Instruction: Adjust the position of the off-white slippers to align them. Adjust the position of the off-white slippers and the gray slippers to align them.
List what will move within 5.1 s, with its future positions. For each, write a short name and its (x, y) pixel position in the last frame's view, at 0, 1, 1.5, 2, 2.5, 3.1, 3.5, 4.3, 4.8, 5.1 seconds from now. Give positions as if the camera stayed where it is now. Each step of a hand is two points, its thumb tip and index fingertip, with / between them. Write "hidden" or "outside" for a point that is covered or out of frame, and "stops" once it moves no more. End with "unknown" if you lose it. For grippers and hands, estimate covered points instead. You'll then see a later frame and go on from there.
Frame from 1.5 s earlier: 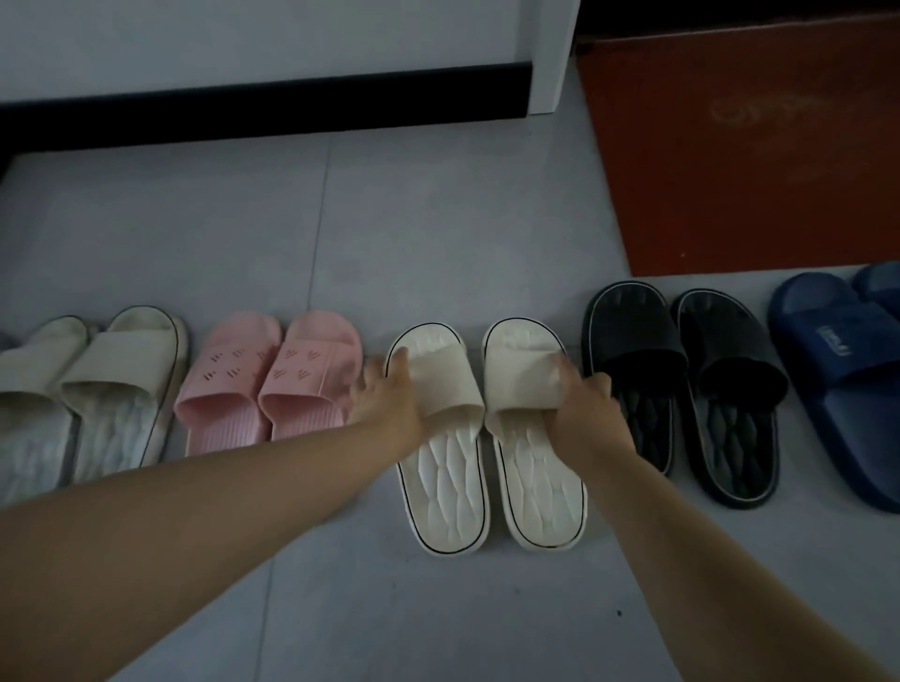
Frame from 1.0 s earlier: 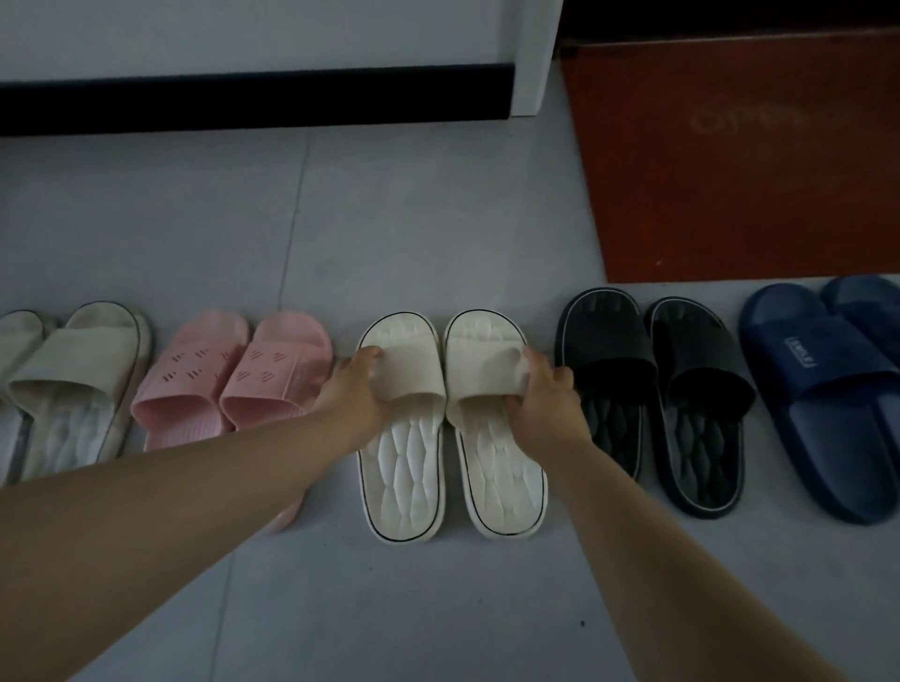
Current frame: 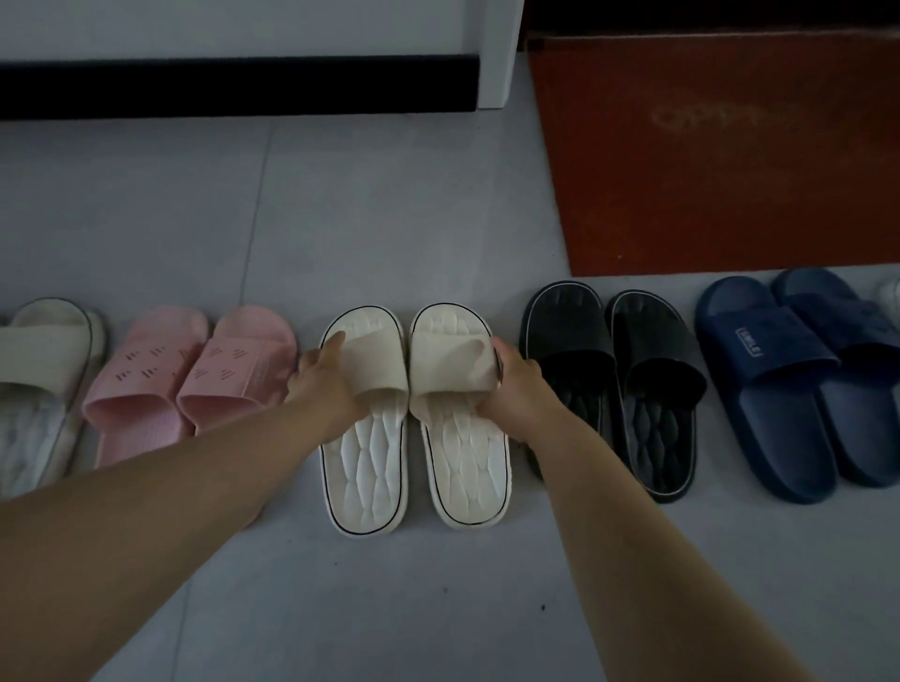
off-white slipper: (364, 419) (368, 398) stops
off-white slipper: (460, 413) (433, 367) stops
worn off-white slipper: (39, 394) (39, 394) (16, 410) (62, 414) (45, 437) outside outside (23, 432) (25, 434) (28, 421)
left hand: (382, 399)/(339, 327) outside outside outside outside outside outside outside outside outside
right hand: (480, 399)/(488, 334) (82, 445)/(92, 379) outside (34, 385)/(28, 316) (43, 421)/(39, 337) outside outside (18, 416)/(26, 356) (36, 408)/(9, 353) (71, 411)/(65, 362)

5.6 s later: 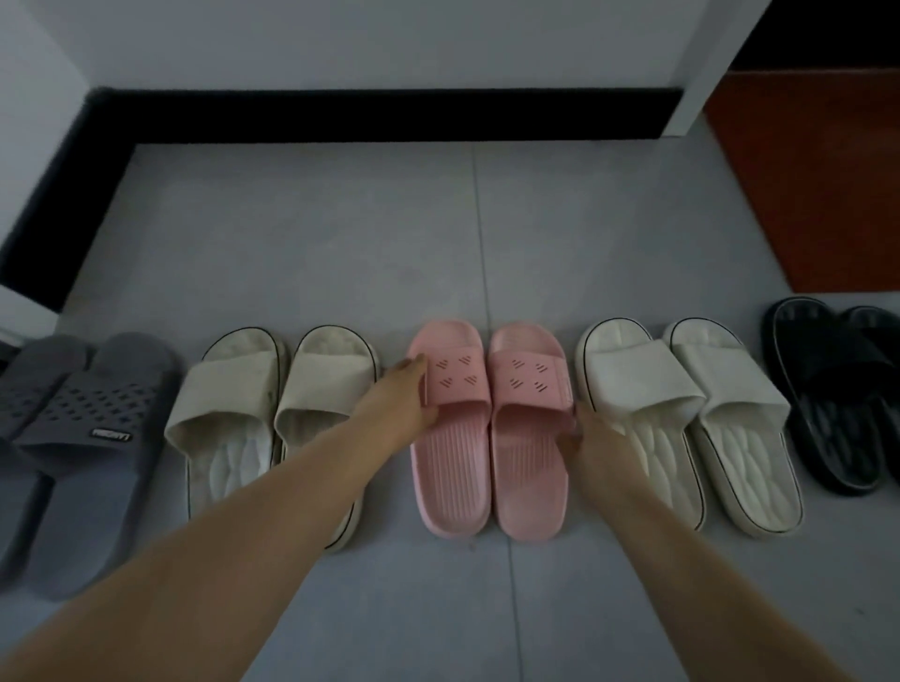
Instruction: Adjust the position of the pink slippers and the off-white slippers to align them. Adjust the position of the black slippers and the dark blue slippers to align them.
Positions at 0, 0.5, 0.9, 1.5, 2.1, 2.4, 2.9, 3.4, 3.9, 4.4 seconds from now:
off-white slipper: (641, 415) (641, 415) (641, 415) (641, 429) (662, 425) (660, 412) stops
off-white slipper: (737, 425) (737, 425) (737, 425) (741, 424) (743, 423) (754, 416) stops
pink slipper: (451, 426) (453, 424) (457, 407) (457, 407) (457, 407) (457, 407) (457, 407) (457, 407) hidden hidden
pink slipper: (532, 429) (530, 428) (537, 408) (537, 408) (537, 408) (537, 408) (537, 408) (537, 408) hidden hidden
black slipper with white trim: (823, 394) (823, 394) (823, 394) (823, 394) (823, 394) (823, 394) (830, 415) (837, 412) (833, 403) (833, 403)
black slipper with white trim: (883, 373) (883, 373) (883, 373) (883, 373) (883, 373) (883, 373) outside outside outside outside
left hand: (438, 409)/(423, 349) (436, 408)/(421, 348) (567, 353)/(561, 264) (656, 404)/(631, 354) (699, 395)/(668, 378) (851, 383)/(825, 310) (826, 399)/(840, 351) (837, 392)/(851, 346) outside outside
right hand: (564, 429)/(566, 422) (578, 415)/(569, 399) (737, 463)/(732, 415) (796, 422)/(769, 353) (782, 410)/(760, 364) outside/(896, 331) outside outside outside outside

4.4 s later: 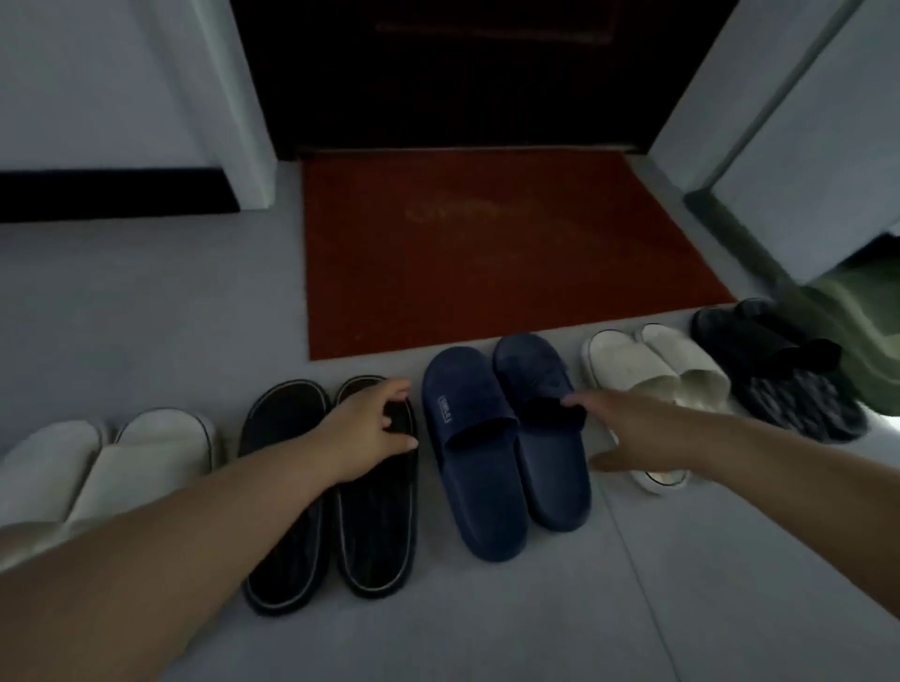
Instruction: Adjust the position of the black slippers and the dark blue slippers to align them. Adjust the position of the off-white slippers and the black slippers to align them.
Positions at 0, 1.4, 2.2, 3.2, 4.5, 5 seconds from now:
dark blue slipper: (474, 450) (485, 448) (482, 413) stops
dark blue slipper: (543, 429) (562, 442) (560, 418) stops
off-white slipper with black trim: (633, 401) (633, 401) (642, 412) (655, 410) stops
off-white slipper with black trim: (689, 377) (689, 377) (701, 404) stops
black slipper: (752, 373) (752, 373) (752, 373) (752, 373) (762, 388) (779, 390)
black slipper: (804, 366) (804, 366) (804, 366) (829, 338) (833, 361) (845, 366)
left hand: (420, 440)/(409, 374) (467, 426)/(448, 388) (645, 384)/(623, 352) (674, 387)/(660, 343) (693, 429)/(708, 374) (693, 427)/(708, 371)
right hand: (582, 468)/(558, 398) (577, 420)/(563, 359) (713, 391)/(686, 339) (805, 361)/(819, 340) (815, 367)/(870, 337) (832, 362)/(827, 330)

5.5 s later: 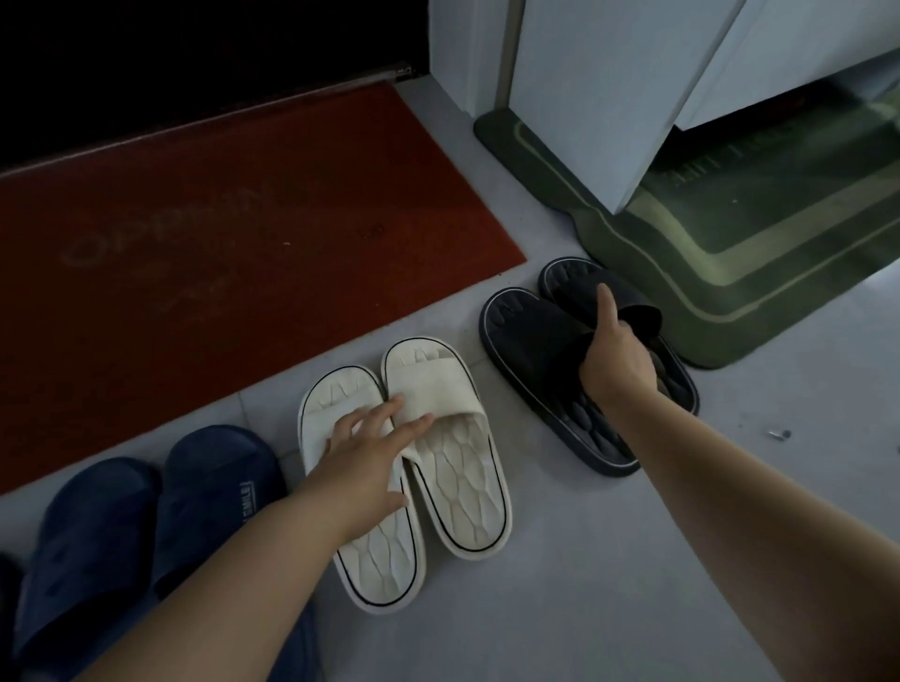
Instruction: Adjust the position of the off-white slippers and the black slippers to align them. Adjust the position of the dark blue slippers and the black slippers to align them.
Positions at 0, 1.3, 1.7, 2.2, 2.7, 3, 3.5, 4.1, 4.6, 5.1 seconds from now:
dark blue slipper: (87, 570) (87, 570) (110, 628) (126, 614) (123, 614) (126, 615) (99, 618) stops
dark blue slipper: (225, 527) (225, 527) (231, 577) (251, 557) (238, 566) (236, 568) (220, 534) stops
off-white slipper with black trim: (359, 485) (358, 475) (361, 466) stops
off-white slipper with black trim: (449, 446) (447, 425) (438, 420) stops
black slipper: (555, 380) (559, 360) stops
left hand: (407, 492)/(431, 404) (326, 475)/(311, 435) (91, 613)/(29, 534) (56, 613)/(31, 556) (42, 622)/(23, 555) (49, 616)/(23, 559) outside outside outside outside
right hand: (600, 353)/(607, 287) (473, 397)/(458, 366) (249, 562)/(236, 491) (269, 539)/(243, 460) (256, 553)/(240, 473) (249, 561)/(237, 479) outside outside outside outside

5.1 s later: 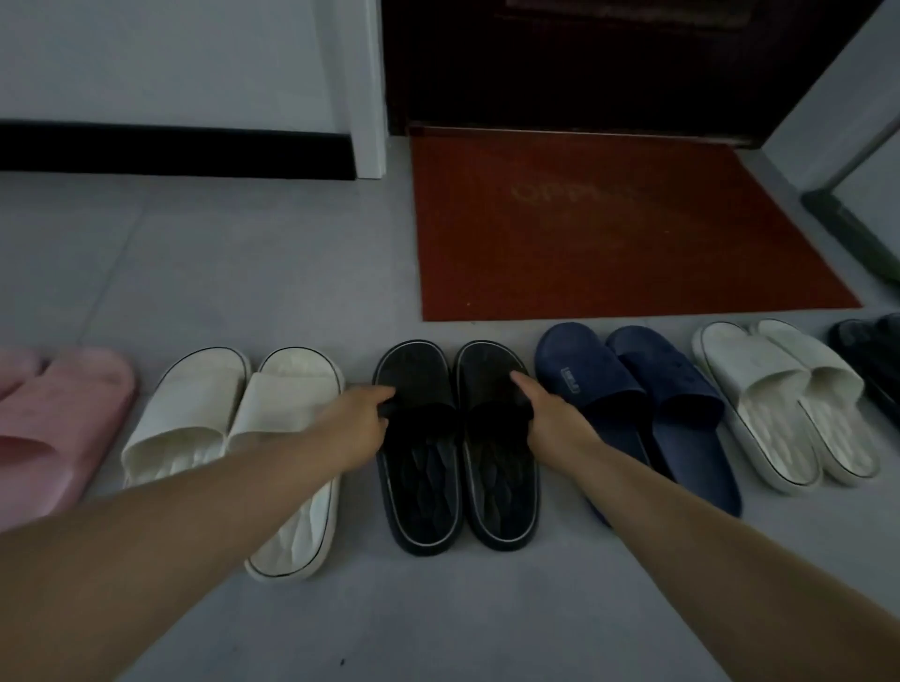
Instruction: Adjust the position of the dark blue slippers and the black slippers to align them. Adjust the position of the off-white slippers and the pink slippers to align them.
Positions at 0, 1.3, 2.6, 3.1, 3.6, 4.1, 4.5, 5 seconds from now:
off-white slipper: (183, 429) (183, 429) (182, 462) (181, 455) (174, 430) stops
off-white slipper: (288, 450) (288, 450) (287, 458) (283, 453) (272, 427) stops
black slipper with white trim: (496, 443) (493, 423) stops
left hand: (385, 413)/(392, 381) outside (179, 442)/(151, 384) (144, 459)/(133, 408) outside outside outside outside
right hand: (532, 425)/(513, 368) (25, 462)/(12, 396) (295, 459)/(322, 397) (295, 448)/(309, 387) outside outside outside outside

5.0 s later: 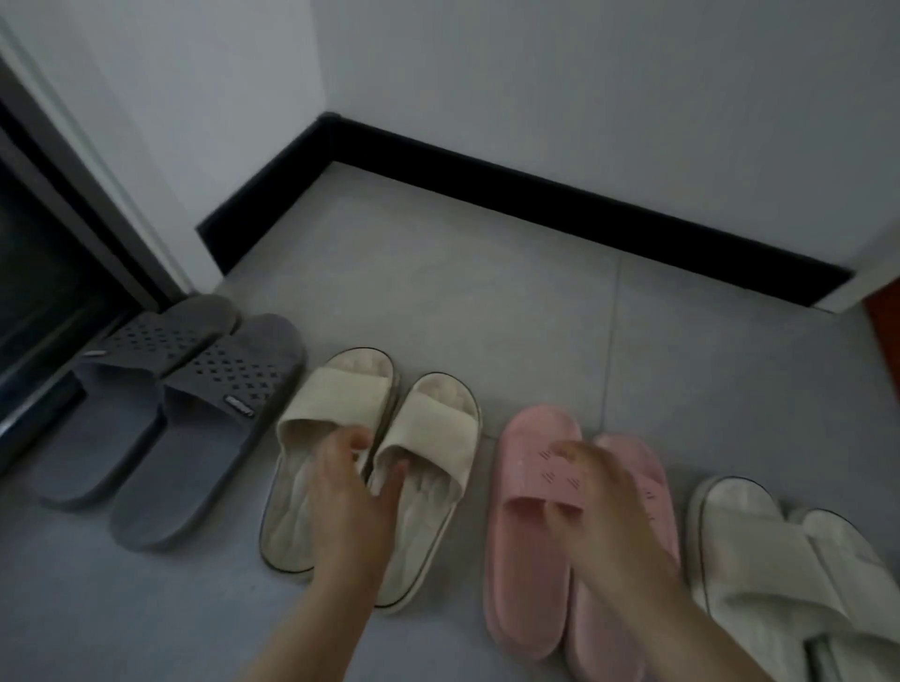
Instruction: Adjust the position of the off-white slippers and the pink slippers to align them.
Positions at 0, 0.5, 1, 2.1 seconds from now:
off-white slipper: (759, 591) (759, 591) (759, 591) (748, 609)
off-white slipper: (851, 598) (851, 598) (851, 598) (862, 652)
left hand: (400, 455)/(373, 431) (523, 496)/(522, 440) (515, 503)/(512, 448) (743, 579)/(733, 523)
right hand: (544, 497)/(546, 446) (664, 547)/(655, 474) (657, 543)/(650, 468) (890, 663)/(894, 588)

